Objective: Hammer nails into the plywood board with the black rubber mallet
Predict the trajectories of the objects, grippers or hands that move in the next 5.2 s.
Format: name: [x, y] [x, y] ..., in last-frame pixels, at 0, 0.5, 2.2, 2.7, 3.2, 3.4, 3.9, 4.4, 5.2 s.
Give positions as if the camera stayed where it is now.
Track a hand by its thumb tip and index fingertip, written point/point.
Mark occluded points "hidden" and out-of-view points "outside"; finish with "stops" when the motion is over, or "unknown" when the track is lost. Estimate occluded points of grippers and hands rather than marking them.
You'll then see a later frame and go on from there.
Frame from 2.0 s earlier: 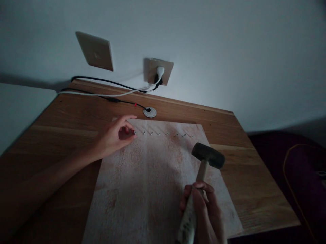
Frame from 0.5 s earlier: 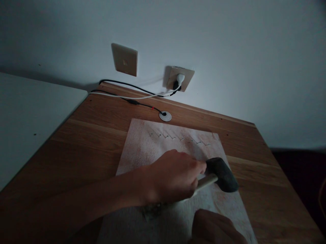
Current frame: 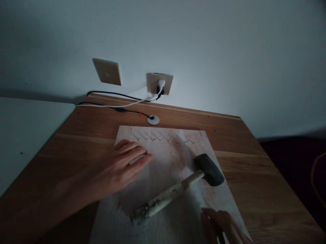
plywood board: [166, 180] [163, 178] [253, 181] stops
left hand: [141, 163]/[153, 160] [95, 185]/[111, 151] [192, 158]/[196, 155] [191, 161]/[194, 161] stops

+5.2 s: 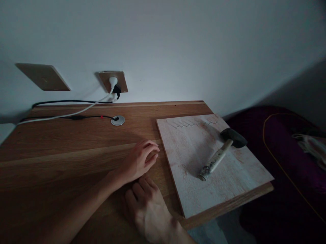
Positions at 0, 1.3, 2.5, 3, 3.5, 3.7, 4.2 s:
right hand: [127, 195]/[128, 204] [126, 198]/[127, 206] [120, 203]/[123, 203] [116, 209]/[117, 209] [114, 211]/[117, 210] [108, 219]/[118, 213] [110, 218]/[118, 215]

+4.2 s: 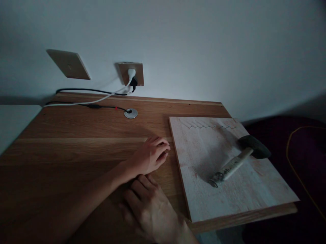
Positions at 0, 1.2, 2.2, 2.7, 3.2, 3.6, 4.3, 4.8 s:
plywood board: [224, 161] [224, 161] [222, 160] [221, 163] [217, 165] [191, 168] [132, 172] [121, 173]
left hand: [166, 152]/[169, 153] [166, 156]/[168, 154] [172, 133]/[172, 122] [173, 126]/[172, 118] [173, 124]/[170, 119] [150, 126]/[148, 121] [88, 129]/[90, 123] [88, 128]/[88, 124]
right hand: [118, 206]/[126, 204] [166, 200]/[167, 179] [269, 181]/[293, 167] [273, 174]/[289, 167] [275, 179]/[286, 172] [262, 199]/[261, 181] unknown

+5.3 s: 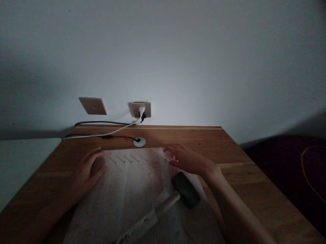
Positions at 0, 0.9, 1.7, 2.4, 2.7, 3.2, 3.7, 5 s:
small steel nail: [116, 164] [118, 164] hidden hidden hidden hidden hidden [143, 186]
small steel nail: [172, 159] [173, 158] [173, 159] hidden hidden hidden hidden [154, 181]
left hand: [106, 161]/[105, 155] [119, 164]/[123, 166] [113, 162]/[117, 167] [112, 163]/[115, 168] [112, 163]/[115, 168] [113, 162]/[114, 169] [124, 166]/[122, 174] [121, 164]/[127, 167]
right hand: [169, 161]/[165, 156] [171, 160]/[168, 156] [174, 159]/[166, 155] [176, 158]/[166, 158] [177, 158]/[164, 157] [179, 158]/[164, 157] [162, 176]/[148, 171] [167, 160]/[159, 154]

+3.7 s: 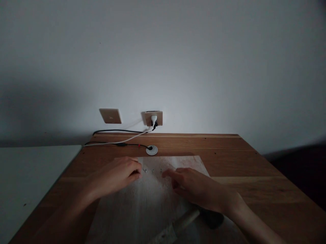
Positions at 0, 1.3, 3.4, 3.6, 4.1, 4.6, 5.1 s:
small steel nail: [138, 171] [138, 171] hidden [156, 197] stops
small steel nail: hidden [177, 169] [171, 188] [170, 191] hidden hidden hidden
left hand: [139, 174]/[137, 182] [135, 172]/[140, 175] unknown
right hand: [178, 187]/[162, 181] [181, 170]/[172, 163] [174, 189]/[172, 189] [171, 173]/[168, 171] [169, 179]/[169, 174] [171, 176]/[169, 175] [170, 175]/[168, 173]

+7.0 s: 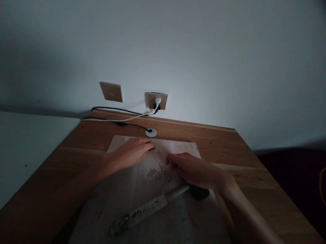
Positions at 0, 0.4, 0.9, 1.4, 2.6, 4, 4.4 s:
small steel nail: [151, 149] [151, 149] [151, 148] [150, 149] [152, 148] [151, 165] [150, 164]
small steel nail: [159, 152] [159, 152] [158, 151] [157, 150] [162, 152] [157, 164] [157, 161]
left hand: [148, 150]/[151, 153] [148, 150]/[149, 153] [147, 150]/[149, 153] [148, 148]/[151, 150] [152, 147]/[147, 149] [149, 168]/[146, 173] [147, 164]/[145, 170]
right hand: [179, 165]/[169, 168] [166, 156]/[162, 157] [160, 153]/[161, 152] [159, 154]/[159, 151] [169, 153]/[163, 157] [161, 166]/[156, 170] [163, 164]/[156, 166]

